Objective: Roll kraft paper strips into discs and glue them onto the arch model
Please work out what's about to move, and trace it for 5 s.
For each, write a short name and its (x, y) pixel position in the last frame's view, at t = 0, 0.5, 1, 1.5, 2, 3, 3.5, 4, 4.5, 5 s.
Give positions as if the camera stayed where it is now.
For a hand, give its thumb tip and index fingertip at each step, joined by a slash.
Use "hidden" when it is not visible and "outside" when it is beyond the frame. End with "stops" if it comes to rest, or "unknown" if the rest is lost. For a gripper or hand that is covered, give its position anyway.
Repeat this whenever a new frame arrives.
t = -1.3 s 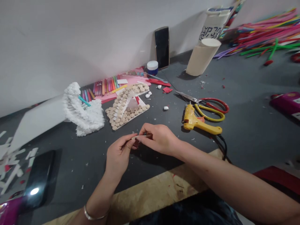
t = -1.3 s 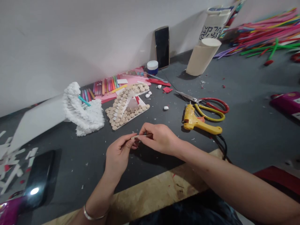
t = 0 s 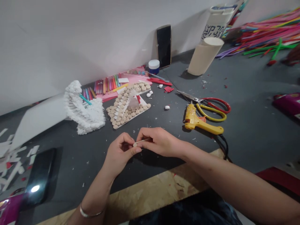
rolled kraft paper strip: (135, 144) (136, 139) (133, 137) (133, 143) (135, 141) (132, 137) (134, 142) (135, 138) (133, 137) (133, 140)
left hand: (141, 148)/(132, 147) (137, 140)/(140, 136) (134, 138)/(135, 135) (137, 146)/(132, 144) (136, 143)/(133, 142) (134, 137)/(132, 136) (139, 144)/(130, 142) (137, 141)/(132, 139) (136, 138)/(136, 135) (138, 142)/(132, 141)
right hand: (138, 144)/(140, 145) (138, 139)/(142, 141) (139, 139)/(141, 140) (138, 145)/(140, 146) (137, 141)/(141, 143) (141, 140)/(144, 141) (139, 142)/(142, 145) (139, 138)/(141, 140) (139, 137)/(140, 138) (138, 141)/(143, 143)

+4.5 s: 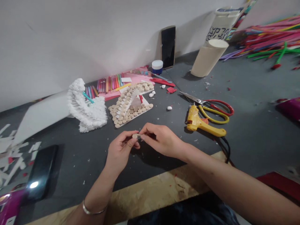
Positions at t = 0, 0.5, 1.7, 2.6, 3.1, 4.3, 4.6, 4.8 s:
rolled kraft paper strip: (135, 136) (136, 139) (137, 137) (132, 134) (133, 137) (128, 137) stops
yellow hot glue gun: (197, 122) (197, 122) (197, 122) (196, 122) (196, 121) (157, 151) (158, 149) (159, 148)
left hand: (138, 137)/(138, 134) (140, 141)/(134, 140) (140, 139)/(139, 135) (131, 135)/(134, 131) (132, 137)/(136, 134) (129, 137)/(133, 133) stops
right hand: (142, 136)/(142, 138) (141, 140)/(145, 143) (142, 136)/(142, 136) (203, 131)/(201, 120) (198, 129)/(195, 124) (150, 159)/(161, 160) (151, 157)/(163, 160) (154, 155)/(164, 158)

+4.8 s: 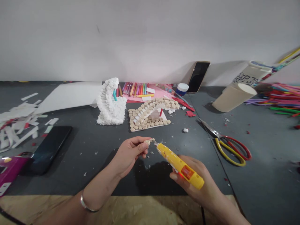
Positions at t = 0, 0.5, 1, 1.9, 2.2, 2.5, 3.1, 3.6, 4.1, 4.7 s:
rolled kraft paper strip: (148, 142) (147, 142) (151, 147) (151, 147) (152, 150) stops
yellow hot glue gun: (180, 166) (190, 147) (191, 153) stops
left hand: (150, 143)/(152, 140) (150, 142)/(151, 140) (152, 147)/(155, 146) (153, 147)/(155, 147) (155, 150)/(156, 149) (157, 151)/(156, 150) (155, 150)/(156, 149) stops
right hand: (171, 170)/(178, 177) (182, 155)/(195, 159) (182, 160)/(172, 143) (169, 163)/(156, 149) (171, 163)/(158, 151) (172, 162)/(158, 153) (170, 163)/(156, 153) (167, 168)/(152, 152) (170, 162)/(159, 151) (171, 165)/(157, 155)

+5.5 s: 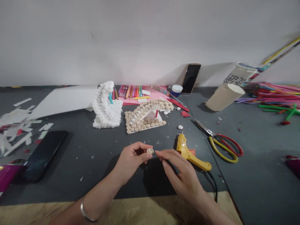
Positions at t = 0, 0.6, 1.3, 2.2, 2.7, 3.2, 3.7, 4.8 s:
rolled kraft paper strip: (150, 151) (150, 152) (149, 150) (141, 139) (142, 142) stops
yellow hot glue gun: (186, 153) (186, 153) (186, 153) (185, 154) (189, 162) (166, 171) (163, 171) (163, 171)
left hand: (153, 153)/(152, 150) (153, 153)/(152, 151) (152, 149)/(151, 149) (139, 141)/(142, 138) (141, 140)/(147, 143) stops
right hand: (165, 161)/(156, 155) (165, 166)/(153, 159) (163, 166)/(150, 157) (191, 162)/(185, 149) (179, 167)/(176, 170) (157, 173)/(166, 182) stops

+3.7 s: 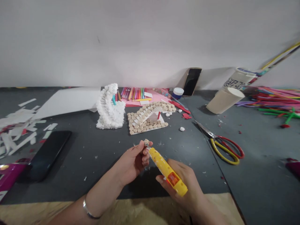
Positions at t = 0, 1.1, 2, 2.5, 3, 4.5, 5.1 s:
rolled kraft paper strip: (146, 143) (146, 142) (146, 143) (146, 143) (154, 150) (158, 159) (167, 120)
yellow hot glue gun: (167, 171) (167, 171) (169, 171) (185, 164) (191, 157) stops
left hand: (146, 140)/(151, 144) (145, 140)/(151, 145) (145, 140)/(151, 145) (145, 141)/(150, 146) (155, 152)/(153, 152) (157, 162)/(159, 150) (143, 144)/(141, 134)
right hand: (158, 172)/(170, 181) (159, 173)/(170, 182) (161, 172)/(171, 182) (177, 164)/(187, 175) (197, 163)/(195, 149) (163, 162)/(160, 166) (168, 121)/(168, 120)

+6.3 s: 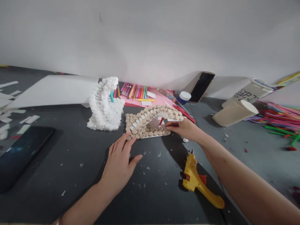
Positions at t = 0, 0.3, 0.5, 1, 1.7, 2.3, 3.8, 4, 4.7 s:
left hand: (137, 152)/(136, 139) (138, 152)/(136, 139) (138, 153)/(136, 139) (138, 153)/(136, 140) (137, 152)/(136, 140) (138, 149)/(130, 133) (139, 151)/(132, 135) (138, 150)/(133, 135) (141, 148)/(140, 135)

